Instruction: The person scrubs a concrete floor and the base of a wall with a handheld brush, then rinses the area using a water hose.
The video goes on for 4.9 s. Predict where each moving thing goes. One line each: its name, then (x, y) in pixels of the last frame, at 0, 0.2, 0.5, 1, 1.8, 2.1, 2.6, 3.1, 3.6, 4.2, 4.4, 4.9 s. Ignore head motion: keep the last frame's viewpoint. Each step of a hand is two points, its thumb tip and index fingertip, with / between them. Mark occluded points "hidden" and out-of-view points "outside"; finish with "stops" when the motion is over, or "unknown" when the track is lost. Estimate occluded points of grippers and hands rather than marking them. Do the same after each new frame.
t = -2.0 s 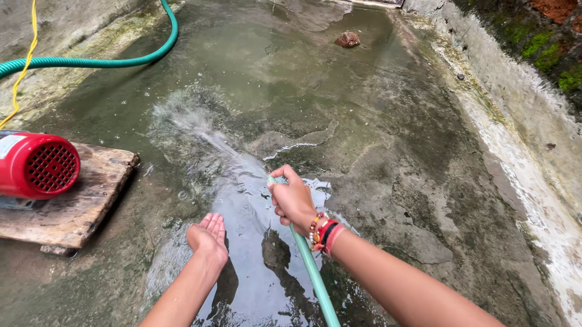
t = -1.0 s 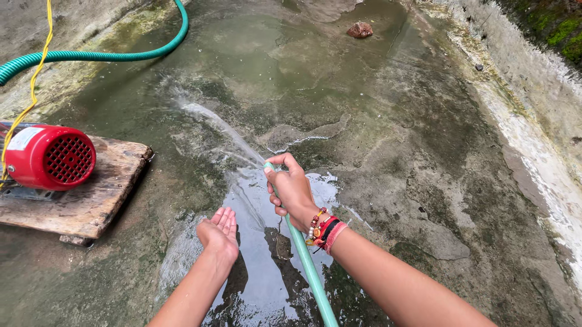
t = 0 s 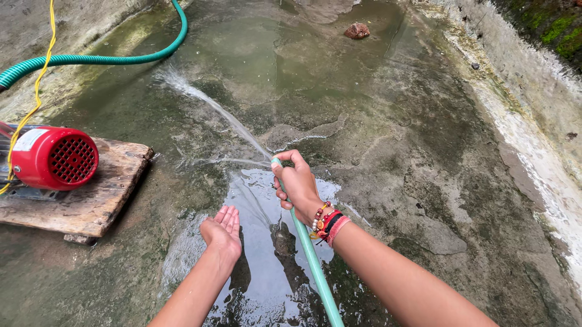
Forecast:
light green water hose: (306, 244) (313, 246) (350, 274) (402, 313) outside outside outside outside outside outside outside (479, 293)
left hand: (209, 219)/(227, 207) (209, 219)/(227, 206) (239, 217)/(256, 208) (332, 224)/(345, 224) (429, 252)/(438, 263) (470, 259)/(481, 266) (493, 253)/(505, 260) (482, 250)/(495, 257) (469, 248)/(482, 255) (424, 224)/(436, 228) (396, 208)/(408, 209) (389, 205)/(401, 207)
right hand: (273, 168)/(275, 164) (281, 173)/(283, 169) (317, 221)/(316, 216) (402, 317)/(400, 309) (526, 318)/(525, 313) outside outside outside outside (552, 288)/(545, 283) (512, 259)/(504, 253) (482, 223)/(479, 221)

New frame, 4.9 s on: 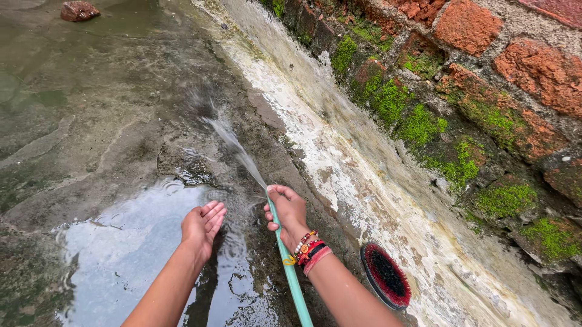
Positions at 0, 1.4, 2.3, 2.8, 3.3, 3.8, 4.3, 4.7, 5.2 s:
light green water hose: (286, 258) (322, 238) (200, 301) (204, 316) (200, 324) (170, 285) (162, 289) (157, 296) (151, 309)
left hand: (199, 207)/(217, 201) (206, 207)/(221, 200) (135, 246)/(155, 232) (136, 251)/(156, 237) (123, 255)/(147, 242) (74, 260)/(107, 241) (78, 251)/(111, 235) (70, 263)/(103, 244) (65, 273)/(99, 253)
right hand: (269, 190)/(269, 189) (313, 178)/(310, 175) (170, 232)/(168, 230) (171, 231)/(175, 227) (153, 233)/(152, 233) (114, 197)/(115, 203) (100, 204)/(101, 207) (88, 214)/(90, 219) (72, 229)/(74, 232)

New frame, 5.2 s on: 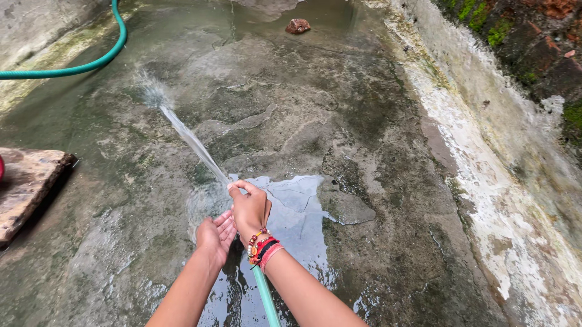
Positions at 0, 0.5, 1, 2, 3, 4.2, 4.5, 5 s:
light green water hose: (259, 275) (248, 276) (247, 276) (272, 269) (374, 272) (340, 257) stops
left hand: (208, 217)/(230, 212) (203, 224)/(221, 220) (204, 223)/(219, 222) (209, 217)/(232, 208) (261, 195)/(282, 192) (254, 198)/(276, 196) stops
right hand: (230, 186)/(230, 189) (207, 187)/(208, 189) (199, 191)/(200, 191) (239, 177)/(239, 178) (367, 182)/(365, 180) (334, 169)/(331, 167) (337, 166)/(333, 164) (333, 169)/(329, 167)

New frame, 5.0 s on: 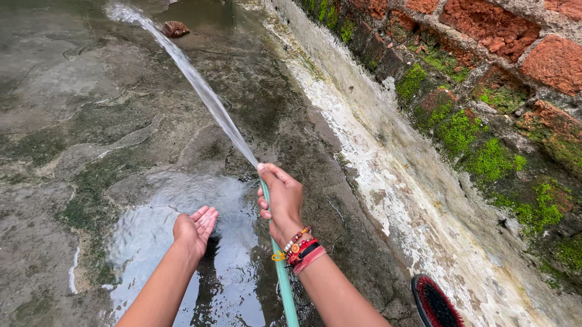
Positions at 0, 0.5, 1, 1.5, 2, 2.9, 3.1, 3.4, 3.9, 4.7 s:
light green water hose: (277, 252) (263, 255) (263, 250) (269, 263) (323, 273) (331, 263) (345, 262) (356, 262) (364, 264) (363, 261)
left hand: (185, 216)/(207, 208) (184, 217)/(206, 208) (182, 218)/(204, 209) (193, 226)/(214, 218) (241, 219)/(258, 212) (292, 201)/(309, 199) (299, 197)/(317, 195) (298, 199)/(315, 197) stops
right hand: (260, 169)/(256, 168) (239, 174)/(236, 172) (245, 169)/(243, 169) (256, 187)/(254, 182) (317, 215)/(315, 212) (329, 213)/(325, 208) (348, 212)/(345, 211) (367, 215)/(365, 215) (382, 214)/(381, 212) (383, 208)/(382, 206)

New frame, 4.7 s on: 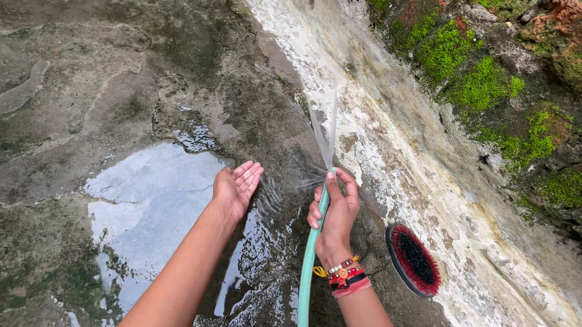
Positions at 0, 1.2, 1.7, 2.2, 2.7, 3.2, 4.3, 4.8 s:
light green water hose: (310, 248) (307, 196) (307, 187) (295, 192) (298, 207) (301, 207) (281, 216) (248, 222)
left hand: (228, 168)/(252, 162) (209, 165)/(235, 157) (197, 164)/(224, 157) (188, 164)/(215, 157) (188, 166)/(215, 158) (186, 167)/(215, 158) (179, 173)/(207, 163) (158, 180)/(185, 167)
right hand: (333, 175)/(332, 172) (306, 61)/(308, 54) (306, 38)/(302, 38) (283, 46)/(282, 44) (291, 76)/(287, 78) (292, 78)/(288, 82) (246, 79)/(243, 79) (203, 94)/(200, 97)

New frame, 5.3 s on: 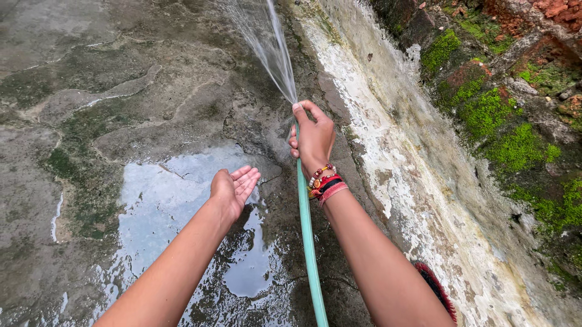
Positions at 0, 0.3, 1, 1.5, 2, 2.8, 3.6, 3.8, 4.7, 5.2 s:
light green water hose: (305, 218) (304, 217) (217, 221) (136, 225) (117, 231) (131, 229) (125, 233) (125, 234) (123, 237) (148, 236)
left hand: (225, 172)/(251, 168) (223, 172)/(249, 167) (156, 188)/(186, 180) (100, 203)/(134, 190) (83, 206)/(118, 191) (77, 208)/(114, 192) (83, 211)/(118, 196) (84, 209)/(119, 194) stops
right hand: (296, 106)/(292, 107) (294, 105)/(291, 107) (185, 103)/(190, 99) (50, 90)/(57, 88) (14, 101)/(21, 102) (50, 100)/(62, 95) (42, 100)/(55, 99) (39, 101)/(52, 101) (40, 104)/(51, 104) (94, 104)/(105, 106)

